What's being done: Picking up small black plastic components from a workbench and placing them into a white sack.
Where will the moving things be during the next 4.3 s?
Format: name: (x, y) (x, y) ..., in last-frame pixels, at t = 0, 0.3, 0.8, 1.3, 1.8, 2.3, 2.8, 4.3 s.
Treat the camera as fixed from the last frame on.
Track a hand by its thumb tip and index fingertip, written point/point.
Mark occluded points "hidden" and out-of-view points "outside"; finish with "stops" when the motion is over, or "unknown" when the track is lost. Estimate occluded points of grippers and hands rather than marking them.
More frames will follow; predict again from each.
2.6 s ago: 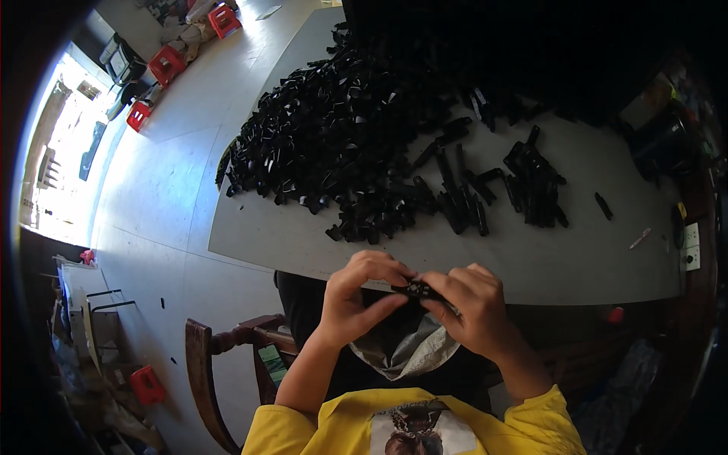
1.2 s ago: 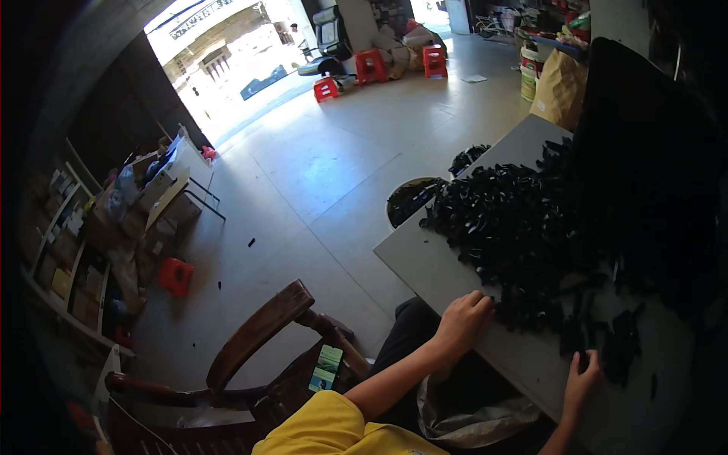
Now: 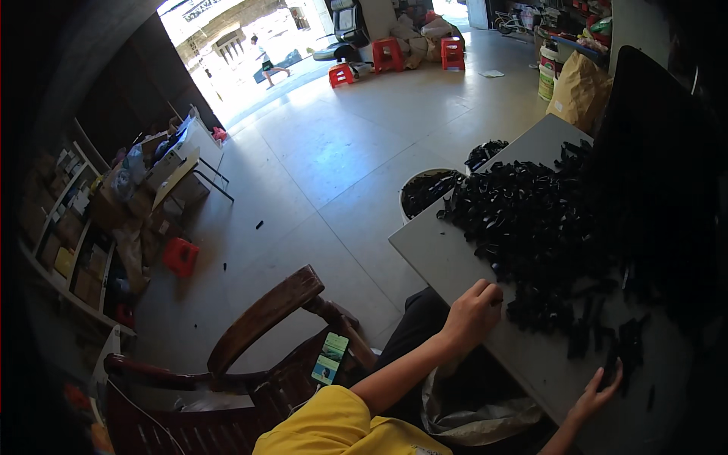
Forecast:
long black plastic clip: (609, 371) (596, 382) (532, 389) (522, 400) (512, 389) hidden hidden hidden
long black plastic clip: hidden hidden hidden hidden hidden (567, 346) (526, 374) hidden
small black plastic cap: (497, 301) (505, 341) (517, 376) (512, 390) hidden hidden hidden hidden
small black plastic cap: hidden hidden hidden hidden hidden (505, 313) (516, 364) hidden
left hand: (498, 306)/(498, 298) (501, 351)/(504, 343) (505, 389)/(513, 381) (506, 400)/(513, 392) (526, 374)/(528, 384) (515, 327)/(514, 322) (504, 370)/(512, 364) (490, 316)/(494, 309)
right hand: (604, 369)/(617, 362) (589, 381)/(599, 367) (528, 403)/(545, 385) (513, 415)/(527, 394) (497, 409)/(504, 396) (560, 361)/(572, 359) (533, 398)/(546, 374) (577, 323)/(586, 320)

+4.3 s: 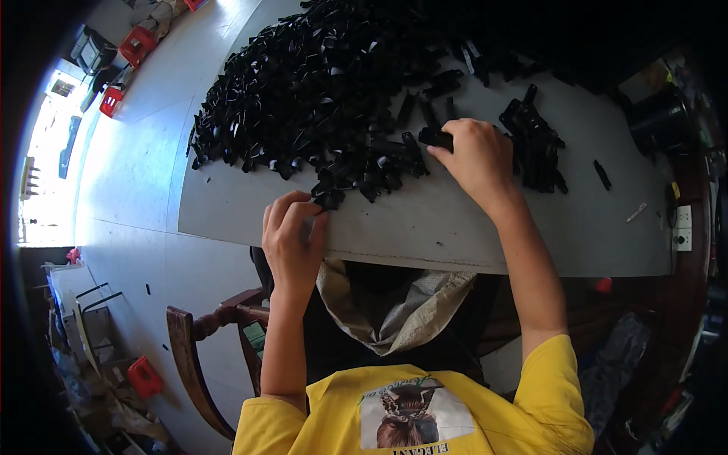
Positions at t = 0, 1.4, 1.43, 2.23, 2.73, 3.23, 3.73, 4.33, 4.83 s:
long black plastic clip: (437, 138) (404, 283) (404, 285) hidden hidden hidden hidden hidden hidden
long black plastic clip: hidden (448, 155) (448, 155) (448, 155) (450, 174) (459, 194) (397, 281) hidden hidden
small black plastic cap: (324, 201) (377, 283) (381, 285) hidden hidden hidden hidden hidden hidden
small black plastic cap: hidden hidden hidden (320, 190) (313, 195) (338, 246) (381, 278) hidden hidden
left hand: (318, 216)/(313, 209) (376, 299)/(377, 292) (378, 301)/(379, 294) (323, 225)/(327, 213) (314, 209)/(311, 201) (337, 260)/(335, 252) (379, 292)/(377, 286) (399, 332)/(426, 341) (360, 212)/(338, 194)
right hand: (438, 146)/(449, 135) (431, 301)/(430, 270) (429, 302)/(426, 271) (445, 244)/(436, 219) (477, 201)/(465, 172) (460, 230)/(459, 209) (442, 296)/(431, 268) (407, 345)/(397, 338) (408, 312)/(399, 280)

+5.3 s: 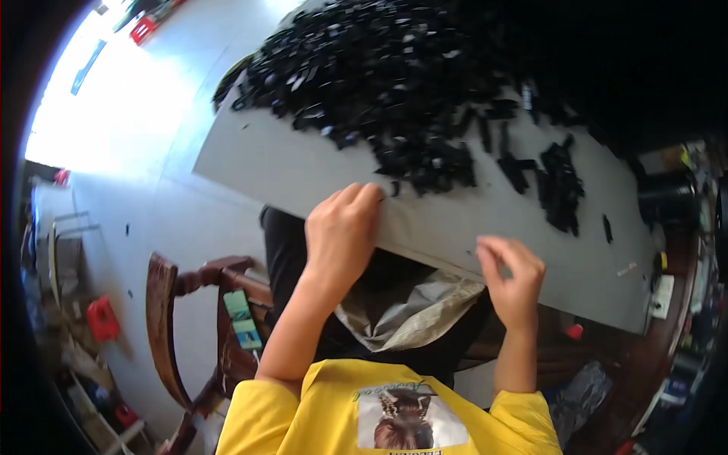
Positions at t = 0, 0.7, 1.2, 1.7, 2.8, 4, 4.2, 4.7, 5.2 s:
long black plastic clip: hidden (491, 228) (457, 266) hidden hidden hidden hidden hidden hidden
long black plastic clip: (513, 174) (513, 174) (513, 174) (513, 174) (513, 174) (513, 174) (513, 174) (516, 168) (477, 240)
small black plastic cap: (379, 197) (416, 242) (431, 261) hidden hidden hidden hidden hidden hidden
small black plastic cap: hidden (404, 184) (404, 184) (404, 184) (382, 191) hidden hidden hidden hidden
small black plastic cap: hidden hidden hidden hidden hidden hidden hidden (417, 184) (426, 213)
left hand: (371, 206)/(373, 202) (404, 256)/(406, 246) (419, 275)/(424, 268) (436, 291)/(464, 305) (378, 204)/(384, 192) (438, 305)/(462, 328) (440, 309)/(458, 334) (405, 199)/(419, 188) (416, 228)/(423, 220)
right hand: (485, 249)/(485, 240) (491, 229)/(497, 217) (473, 257)/(479, 267) (412, 311)/(414, 296) (534, 169)/(535, 152) (411, 338)/(410, 320) (408, 337)/(409, 323) (524, 188)/(530, 164) (467, 252)/(483, 231)

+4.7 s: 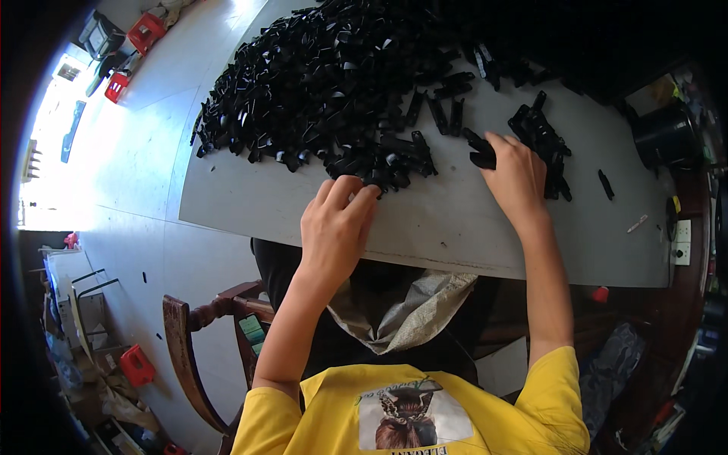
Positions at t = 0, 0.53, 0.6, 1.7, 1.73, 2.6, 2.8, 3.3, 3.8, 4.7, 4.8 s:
long black plastic clip: (479, 143) (441, 228) (441, 229) hidden hidden hidden hidden hidden hidden hidden hidden
long black plastic clip: (456, 116) (456, 116) (456, 116) (456, 116) (456, 116) (467, 134) (487, 168) (442, 272) hidden hidden hidden
small black plastic cap: (371, 188) (386, 214) (385, 211) hidden hidden hidden hidden hidden hidden hidden hidden
small black plastic cap: hidden (400, 249) (400, 249) (400, 249) (400, 249) (416, 252) (415, 253) (420, 269) hidden hidden hidden
small black plastic cap: hidden hidden hidden (439, 235) (439, 235) (439, 235) (439, 235) (439, 235) (439, 235) (401, 244) (397, 245)
left hand: (363, 205)/(373, 192) (381, 231)/(383, 223) (380, 226)/(383, 218) (389, 328)/(424, 305) (393, 329)/(431, 315) (397, 260)/(402, 247) (411, 265)/(411, 247) (414, 284)/(416, 276) (415, 299)/(450, 318) (409, 255)/(420, 241) (401, 257)/(407, 239)
right hand: (494, 162)/(493, 135) (435, 245)/(444, 221) (434, 244)/(439, 220) (415, 341)/(397, 331) (411, 346)/(394, 336) (490, 138)/(469, 117) (495, 185)/(493, 158) (459, 292)/(456, 263) (430, 332)/(419, 321) (467, 130)/(441, 113) (469, 152)/(448, 134)

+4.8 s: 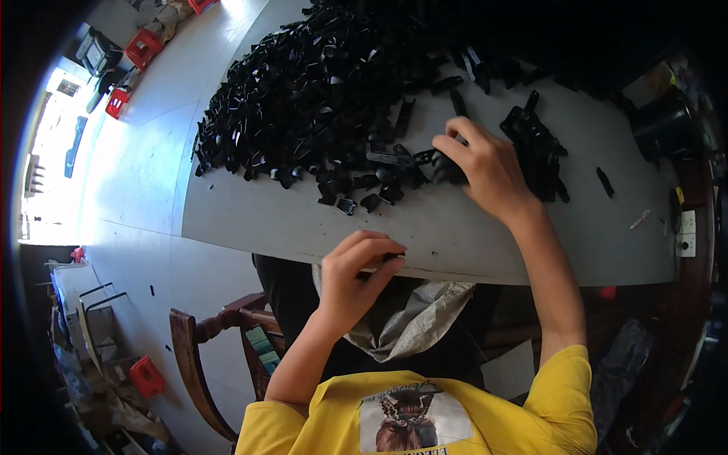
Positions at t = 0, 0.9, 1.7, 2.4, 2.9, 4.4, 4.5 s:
long black plastic clip: (425, 157) (419, 286) hidden hidden hidden hidden hidden
long black plastic clip: hidden (409, 164) (409, 164) (409, 164) (409, 156) hidden (401, 261)
small black plastic cap: (392, 256) (389, 286) hidden hidden hidden hidden hidden
left hand: (398, 267)/(402, 249) (395, 299)/(394, 269) (352, 312)/(411, 343) (360, 290)/(391, 275) (350, 218)/(355, 210) (397, 296)/(416, 299) (378, 248)/(380, 240)
right hand: (463, 158)/(440, 141) (436, 309)/(438, 272) (403, 346)/(393, 346) (397, 342)/(383, 317) (441, 172)/(428, 163) (399, 320)/(392, 309) (416, 263)/(404, 249)

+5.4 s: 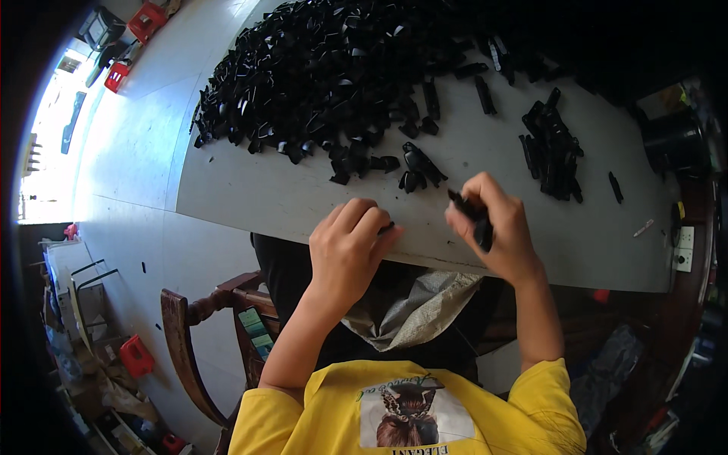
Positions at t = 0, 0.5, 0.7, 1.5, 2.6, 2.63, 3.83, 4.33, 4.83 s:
long black plastic clip: (464, 206) (420, 264) (427, 275) hidden hidden hidden hidden hidden hidden
long black plastic clip: (424, 163) (424, 163) (424, 163) (427, 164) (435, 248) (436, 249) hidden hidden hidden
long black plastic clip: (485, 96) (485, 96) (485, 96) (485, 96) (485, 96) (485, 96) (477, 106) (430, 244) (437, 261)
small black plastic cap: (387, 227) (398, 260) (406, 273) hidden hidden hidden hidden hidden hidden
small black plastic cap: hidden hidden hidden (408, 180) (400, 243) (401, 244) hidden hidden hidden
small black plastic cap: hidden hidden hidden hidden hidden hidden (391, 194) (406, 243) (412, 257)
left hand: (396, 230)/(379, 223) (397, 276)/(393, 268) (405, 294)/(398, 282) (397, 206)/(418, 189) (388, 260)/(390, 251) (390, 261)/(392, 254) (387, 209)/(383, 200) (401, 256)/(400, 246) (406, 273)/(403, 268)
right hand: (450, 219)/(466, 199) (432, 274)/(438, 252) (433, 285)/(434, 264) (445, 199)/(443, 171) (448, 263)/(448, 237) (448, 264)/(448, 238) (485, 126)/(496, 115) (468, 252)/(455, 230) (470, 274)/(458, 245)

